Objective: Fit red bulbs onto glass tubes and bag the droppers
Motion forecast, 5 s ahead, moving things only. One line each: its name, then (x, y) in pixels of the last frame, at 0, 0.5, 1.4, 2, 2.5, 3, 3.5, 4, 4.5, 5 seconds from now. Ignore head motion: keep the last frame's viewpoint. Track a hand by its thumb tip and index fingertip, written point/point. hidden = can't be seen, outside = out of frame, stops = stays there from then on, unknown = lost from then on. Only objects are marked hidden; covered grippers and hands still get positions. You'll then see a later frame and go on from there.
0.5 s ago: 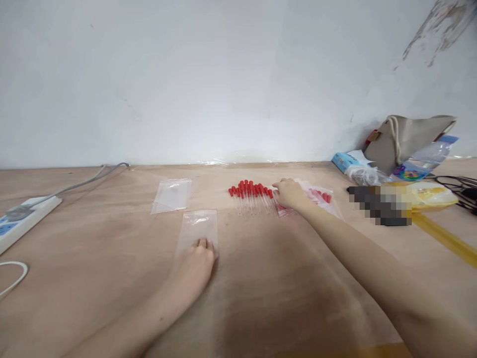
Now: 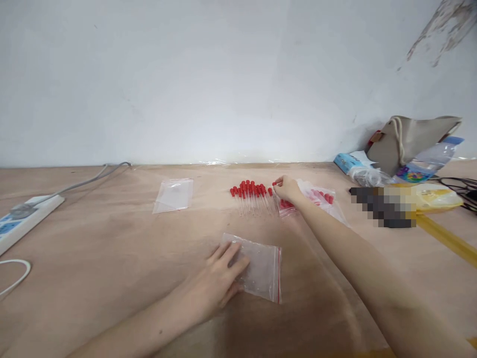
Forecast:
clear zip bag: (251, 266) (251, 253) (251, 249) (253, 247) stops
glass dropper with red bulb: (275, 195) (290, 221) (262, 243) (249, 243) stops
glass dropper with red bulb: (271, 200) (271, 200) (271, 200) (271, 200) (270, 200) (271, 200) (293, 211) (293, 219) (265, 231) (251, 236)
left hand: (241, 286)/(251, 265) (239, 261)/(247, 244) (240, 261)/(245, 235) (234, 256)/(242, 240) (229, 249)/(241, 238) (232, 251)/(240, 238) (232, 250)/(240, 236) (231, 250)/(239, 234) stops
right hand: (276, 186)/(276, 183) (298, 207)/(299, 202) (275, 247)/(275, 240) (266, 241)/(259, 243) (273, 196)/(269, 191) (268, 194)/(271, 190) (299, 198)/(305, 190) (298, 210)/(305, 205) (273, 229)/(279, 227) (266, 230)/(260, 234)

